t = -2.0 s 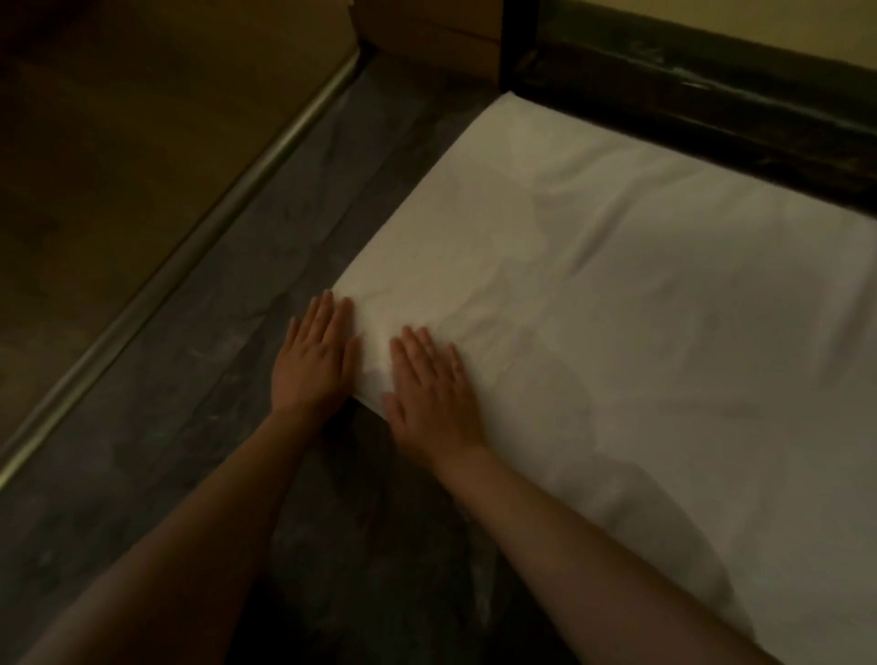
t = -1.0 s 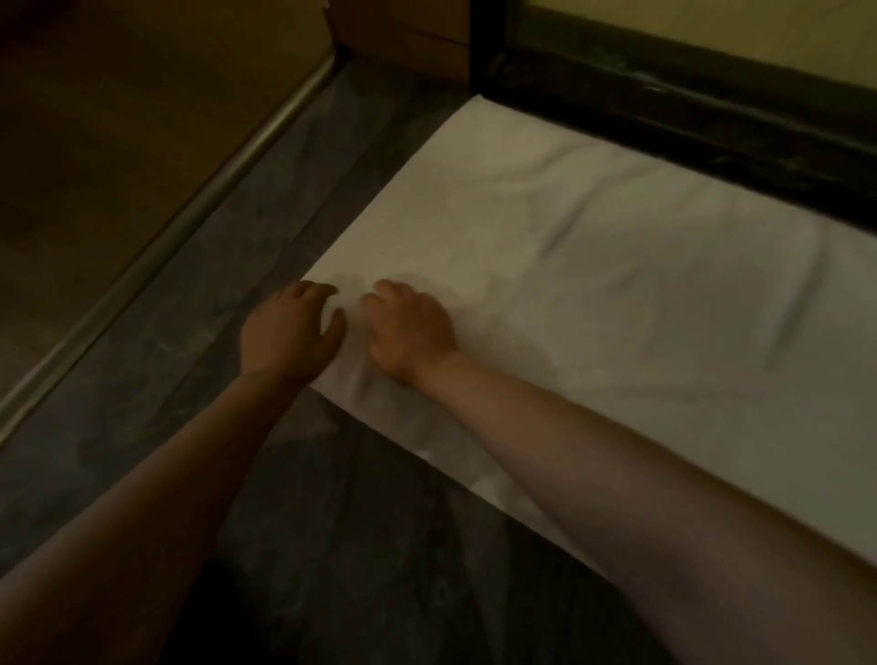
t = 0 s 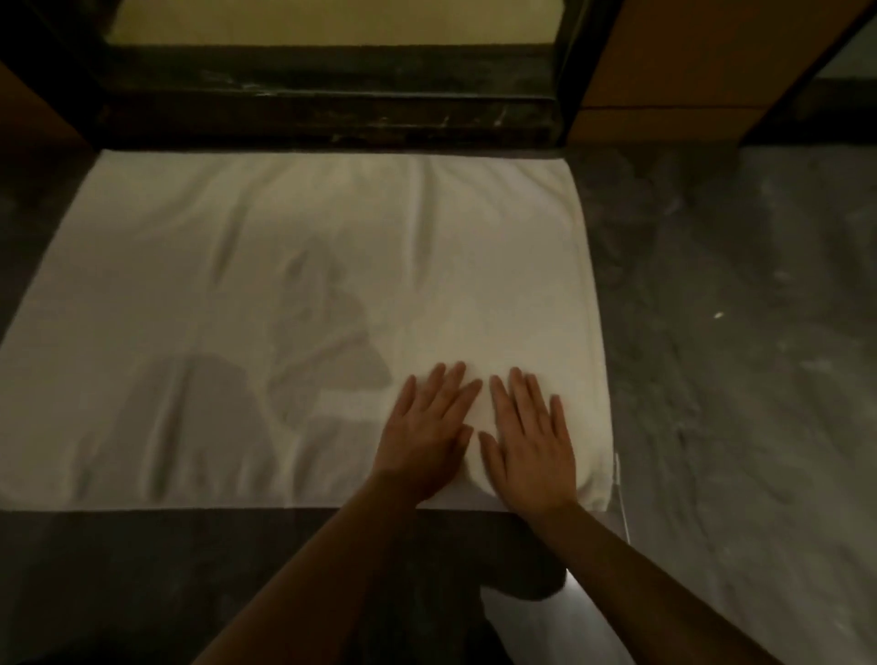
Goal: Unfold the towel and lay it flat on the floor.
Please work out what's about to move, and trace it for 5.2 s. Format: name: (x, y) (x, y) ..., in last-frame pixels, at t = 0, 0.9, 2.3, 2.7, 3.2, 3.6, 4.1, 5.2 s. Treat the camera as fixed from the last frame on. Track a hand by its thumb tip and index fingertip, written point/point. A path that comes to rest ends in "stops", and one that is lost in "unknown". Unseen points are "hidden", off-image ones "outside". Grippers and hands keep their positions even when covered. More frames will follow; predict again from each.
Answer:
white towel: (312, 304) (312, 308) (323, 308) (322, 304) (316, 303) (316, 296) (320, 291) (331, 297)
left hand: (468, 425)/(471, 379) (460, 440)/(465, 395) (347, 481)/(349, 427) (390, 442)/(392, 392) (444, 417)/(463, 381) (456, 274)/(447, 231) (473, 224)/(466, 188) (317, 198)/(314, 167)
right hand: (482, 427)/(502, 378) (495, 417)/(518, 369) (415, 542)/(376, 486) (437, 389)/(411, 350) (480, 280)/(480, 242) (459, 220)/(469, 181) (516, 194)/(543, 159) (359, 196)/(371, 159)

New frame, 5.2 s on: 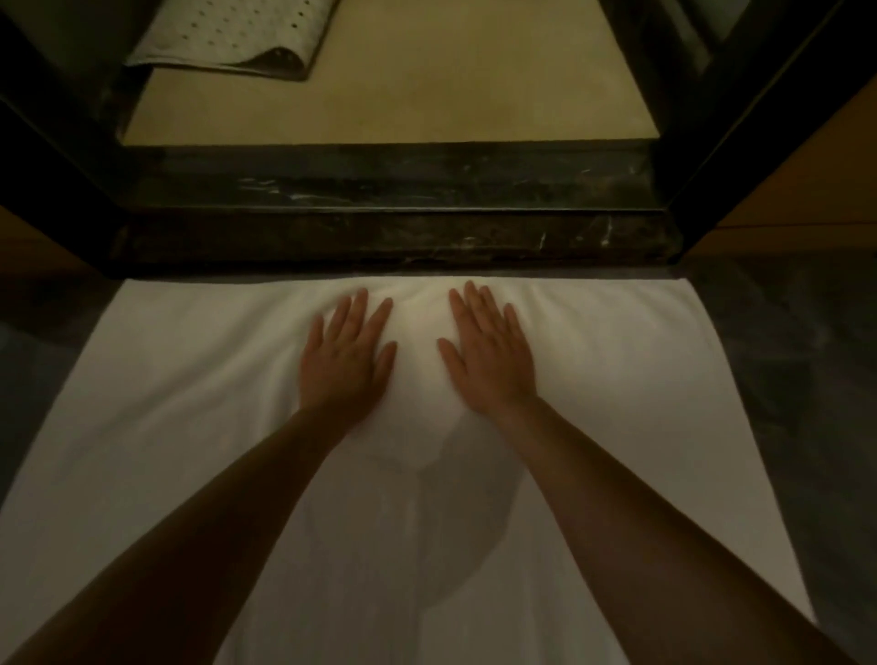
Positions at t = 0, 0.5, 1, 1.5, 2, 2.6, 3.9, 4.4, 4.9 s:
white towel: (408, 463) (400, 456) (406, 461) (384, 453) (379, 446) (384, 458) (398, 516) (427, 526) (423, 526)
left hand: (392, 341)/(385, 299) (258, 322)/(246, 281) (149, 320)/(131, 284) (438, 355)/(435, 313) (459, 349)/(454, 301) (459, 348)/(455, 301) outside (382, 657)/(365, 574) outside/(319, 651)
right hand: (445, 337)/(456, 289) (451, 333)/(461, 286) (451, 334)/(461, 287) (453, 333)/(461, 285) (588, 316)/(602, 273) (643, 308)/(662, 268) outside/(799, 645) (448, 655)/(452, 565) outside/(415, 640)

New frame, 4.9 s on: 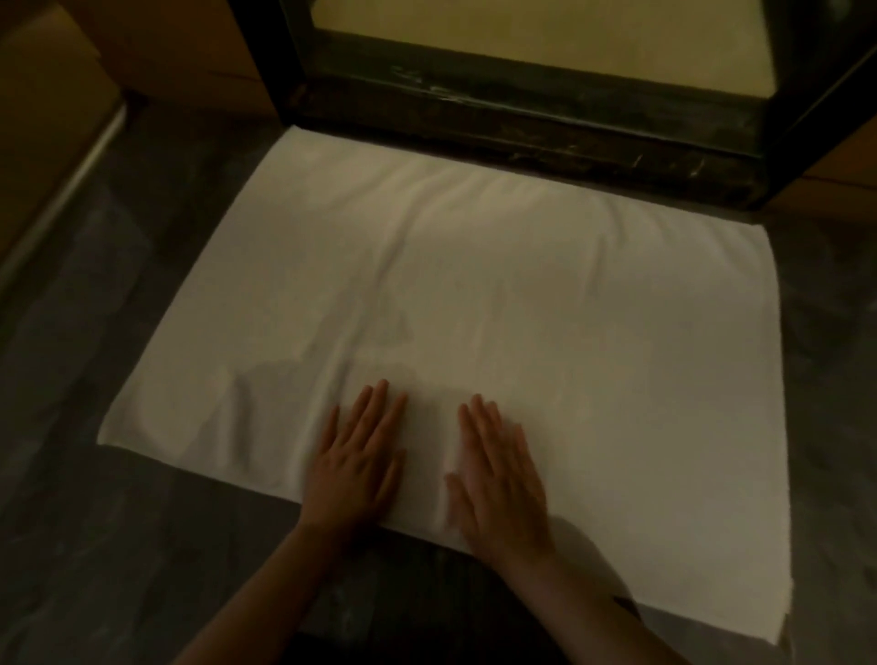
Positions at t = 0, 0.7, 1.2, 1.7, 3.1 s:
white towel: (491, 332) (479, 340) (470, 332) (481, 327) (479, 312)
left hand: (402, 448)/(396, 398) (253, 389)/(223, 350) (159, 390)/(113, 370) (434, 295)/(425, 252) (551, 268)/(545, 232)
right hand: (449, 468)/(465, 409) (281, 409)/(287, 345) (231, 416)/(229, 355) (467, 285)/(492, 241) (570, 249)/(591, 212)

